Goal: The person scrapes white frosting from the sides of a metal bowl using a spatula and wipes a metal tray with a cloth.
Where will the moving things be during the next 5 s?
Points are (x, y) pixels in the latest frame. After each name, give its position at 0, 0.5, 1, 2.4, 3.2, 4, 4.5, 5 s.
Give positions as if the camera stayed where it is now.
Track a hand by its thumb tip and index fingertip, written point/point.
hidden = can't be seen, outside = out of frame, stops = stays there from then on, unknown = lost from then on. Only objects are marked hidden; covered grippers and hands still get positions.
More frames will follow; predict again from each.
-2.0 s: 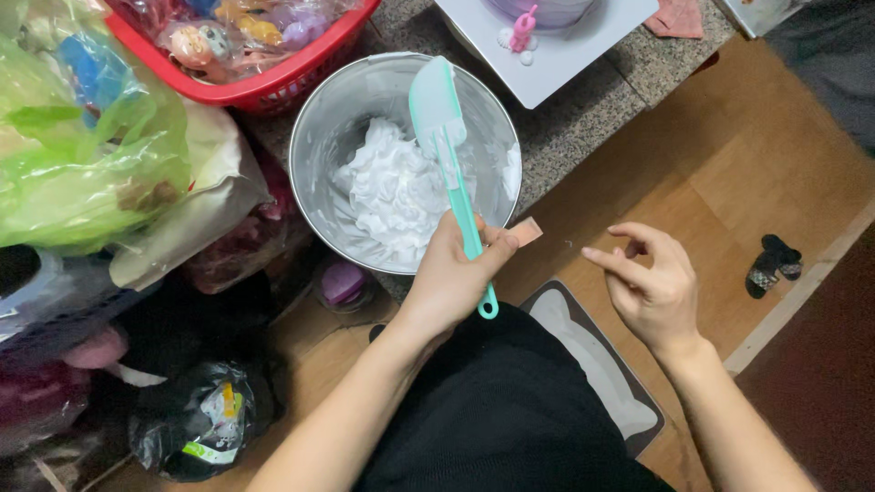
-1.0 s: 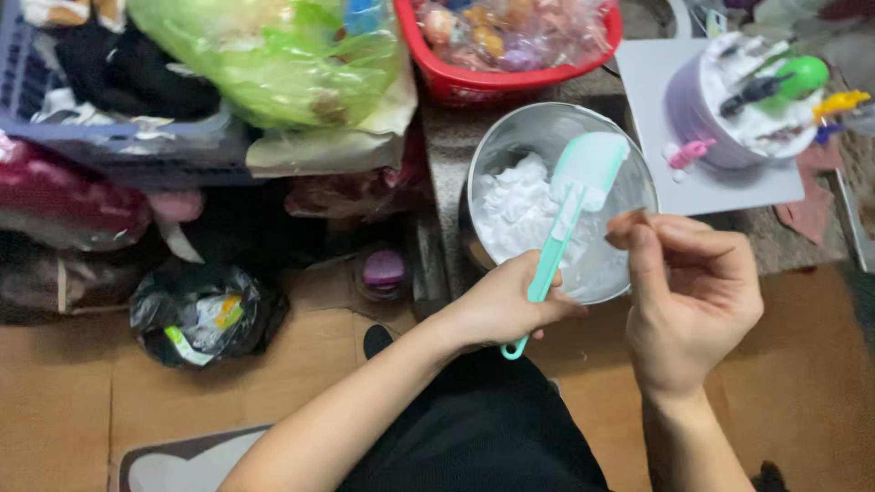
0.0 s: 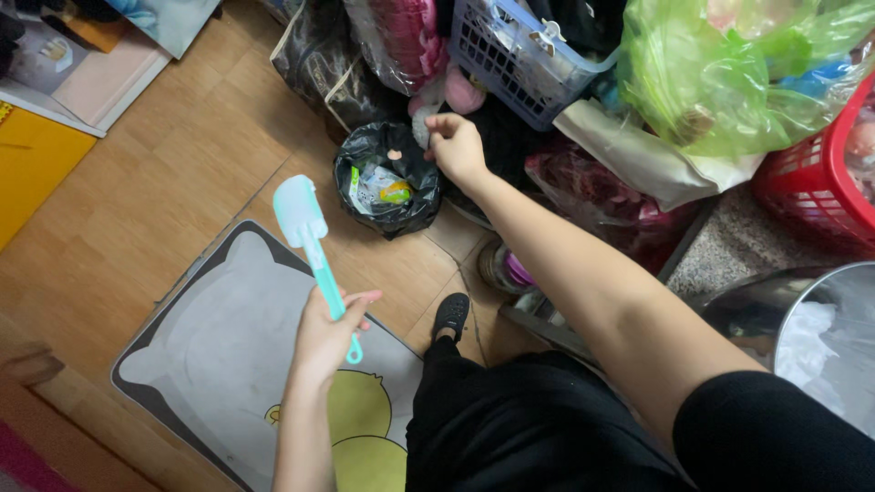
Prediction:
mint green spatula: (317, 260) (504, 188) outside (734, 452) (805, 445) outside (832, 431) outside
metal mixing bowl: (813, 348) (813, 348) (834, 359) (863, 350) (857, 374) outside (846, 376) (863, 378)
left hand: (362, 300)/(347, 296) (573, 254)/(557, 223) (857, 314)/(868, 262) outside outside outside (863, 290)/(856, 237) (859, 283)/(856, 248)
right hand: (434, 134)/(425, 125) (576, 282)/(557, 264) outside outside outside outside outside outside

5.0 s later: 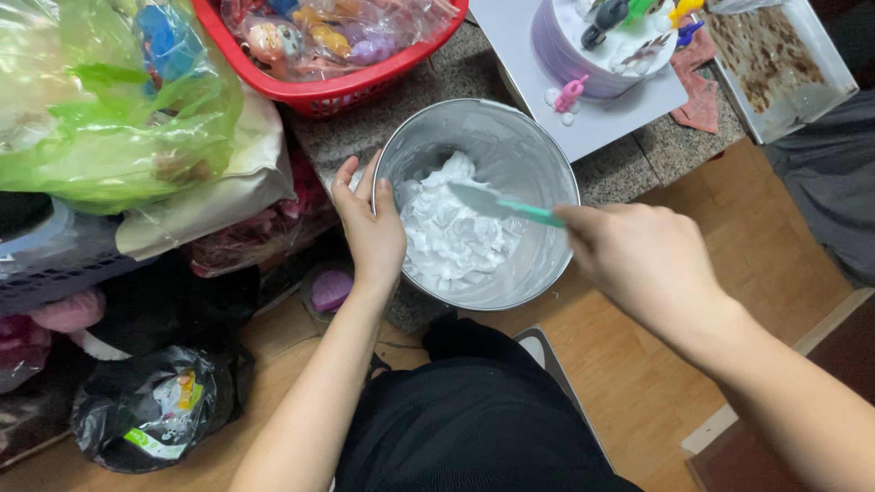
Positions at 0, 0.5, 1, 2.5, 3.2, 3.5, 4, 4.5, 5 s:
mint green spatula: (517, 208) (438, 223) (442, 220) (442, 220) (442, 220) (426, 181) (404, 185) (472, 164) (465, 205)
metal mixing bowl: (474, 204) (475, 209) (457, 211) (454, 212) (478, 202) stops
left hand: (383, 180)/(359, 159) (388, 172)/(361, 145) (433, 120)/(422, 59) (386, 143)/(353, 124) (499, 216)/(508, 144) (454, 175)/(438, 99) (428, 177)/(353, 97) (489, 165)/(490, 88) (519, 202)/(531, 117)
right hand: (571, 235)/(559, 217) (455, 225)/(470, 216) (606, 159)/(599, 142) (496, 337)/(523, 320) (566, 328)/(604, 232) (549, 296)/(612, 217) (478, 244)/(532, 175) (575, 285)/(681, 239) (658, 317)/(684, 298)

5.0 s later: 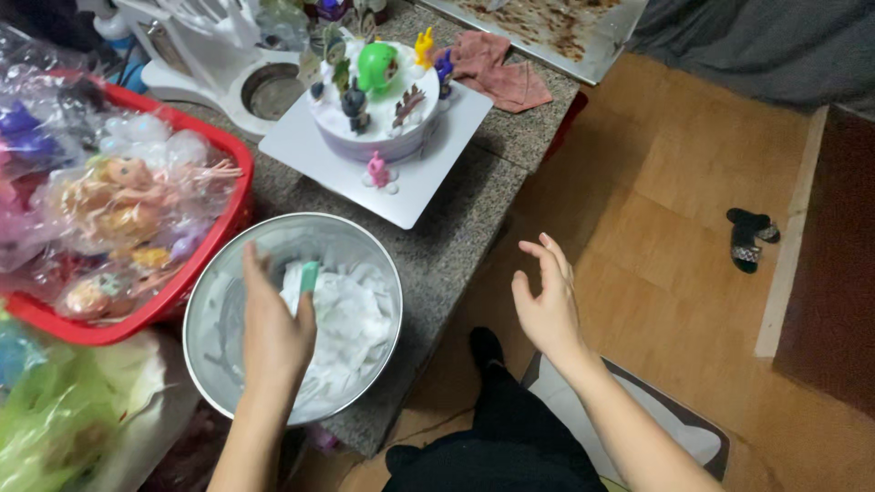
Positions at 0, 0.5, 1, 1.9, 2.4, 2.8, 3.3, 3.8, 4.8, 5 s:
metal mixing bowl: (293, 318) (293, 318) (293, 318) (293, 318) (293, 318) (286, 321) (304, 315) (313, 362) (324, 364) (333, 354)
pink cloth: (498, 72) (498, 72) (517, 64) (581, 136) (519, 236) (454, 275) (428, 273) (332, 281) (365, 330) (294, 282)
left hand: (305, 291)/(242, 237) (525, 211)/(526, 188) (572, 162)/(567, 147) (568, 140)/(551, 141) (452, 244)/(450, 234) (192, 394)/(159, 398) (175, 358)/(176, 343) (223, 308)/(228, 291) (200, 340)/(203, 331) (215, 342)/(204, 328)
right hand: (519, 274)/(525, 243) (509, 120)/(522, 97) (537, 96)/(531, 83) (590, 117)/(568, 121) (486, 213)/(486, 235) (447, 236)/(450, 247) (437, 202)/(434, 225) (313, 219)/(319, 238) (339, 293)/(342, 283) (289, 282)/(290, 273)

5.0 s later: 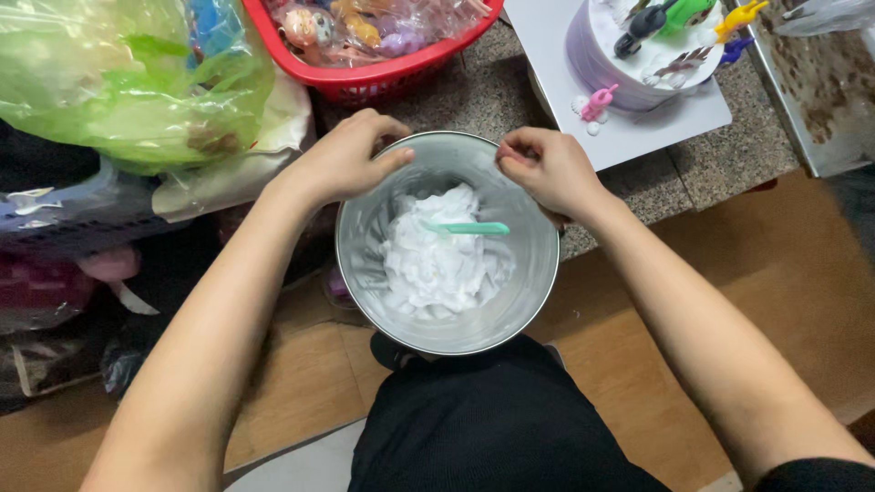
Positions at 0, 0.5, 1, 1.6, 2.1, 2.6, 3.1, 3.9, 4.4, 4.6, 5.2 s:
metal mixing bowl: (447, 243) (458, 233) (447, 254) (438, 218) (446, 232) (433, 176) (439, 187) (428, 166) (426, 165) (426, 164) (432, 159)
pink cloth: (526, 171) (570, 201) (573, 225) (520, 124) (552, 174) (508, 84) (565, 180) (548, 264) (506, 280) (518, 287) (504, 288)
left hand: (406, 157)/(400, 136) (414, 146)/(416, 132) (391, 203)/(383, 182) (398, 128)/(401, 110) (373, 205)/(358, 180) (361, 111)/(361, 94) (367, 133)/(359, 116) (337, 178)/(329, 162) stops
right hand: (502, 163)/(503, 155) (522, 148)/(523, 143) (563, 194)/(561, 188) (519, 124)/(517, 117) (545, 174)/(544, 167) (499, 92)/(498, 83) (559, 173)/(565, 159) (590, 239)/(576, 233) (526, 246)/(539, 239) (522, 232)/(542, 226) (516, 228)/(543, 213)

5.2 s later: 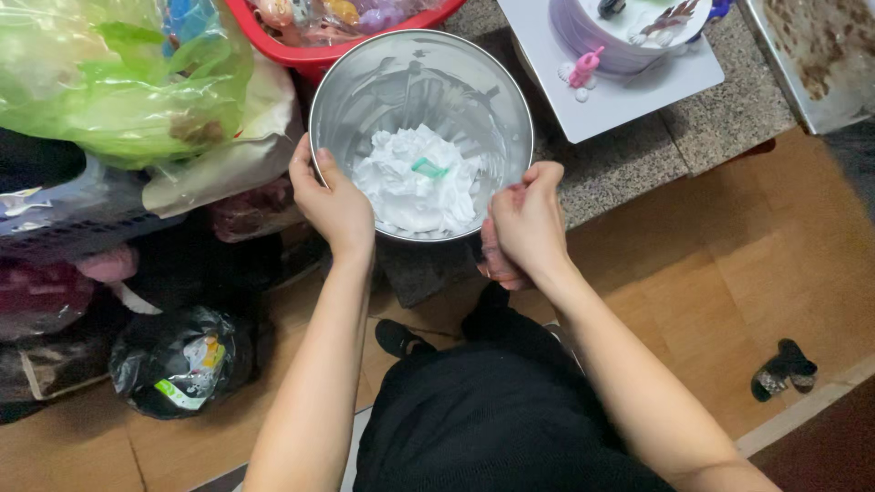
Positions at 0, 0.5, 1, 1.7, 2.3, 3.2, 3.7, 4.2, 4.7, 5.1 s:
mint green spatula: (431, 169) (431, 169) (431, 169) (431, 169) (431, 169) (431, 169) (432, 173) (400, 133) (393, 157) (397, 166)
metal mixing bowl: (421, 137) (421, 138) (373, 168) (373, 168) (373, 168) (373, 168) (419, 143) (432, 163) stops
pink cloth: (498, 253) (576, 224) (711, 228) (791, 168) (795, 138) (763, 52) stops
left hand: (320, 151)/(311, 136) (347, 139)/(298, 114) (697, 254)/(709, 201) (793, 143)/(813, 142) (826, 144)/(790, 130) (538, 172)/(517, 151) (441, 174)/(430, 167) (371, 121)/(360, 113) (373, 154)/(385, 139) (372, 159)/(374, 138)
right hand: (504, 191)/(531, 174) (664, 194)/(691, 189) (850, 171)/(860, 166) outside (841, 115)/(863, 100) (681, 125)/(679, 126) (523, 81)/(523, 59) (524, 101)/(532, 77) (515, 107)/(526, 77) (519, 107)/(528, 79)

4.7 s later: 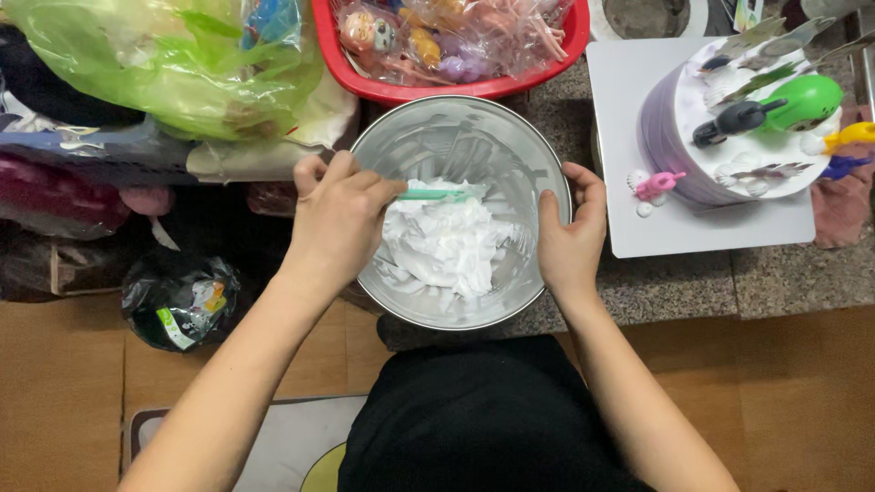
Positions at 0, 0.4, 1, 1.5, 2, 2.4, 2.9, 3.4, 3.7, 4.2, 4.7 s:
mint green spatula: (420, 194) (424, 200) (406, 193) (358, 169) (389, 199) stops
metal mixing bowl: (458, 213) (458, 214) (455, 211) (455, 212) (456, 179) (456, 179) (456, 179) (456, 179) (456, 179) (456, 179) (451, 233)
wire whisk attachment: outside outside outside outside outside outside outside outside outside outside (534, 236)
left hand: (386, 203)/(402, 192) (388, 202)/(398, 181) (376, 192)/(374, 184) (442, 191)/(478, 137) (782, 35)/outside outside outside outside outside (840, 43)/outside (380, 282)/(364, 260)
right hand: (546, 193)/(567, 167) (549, 195)/(567, 169) (553, 191)/(568, 168) (570, 181)/(602, 149) outside outside outside outside outside outside (556, 269)/(580, 203)

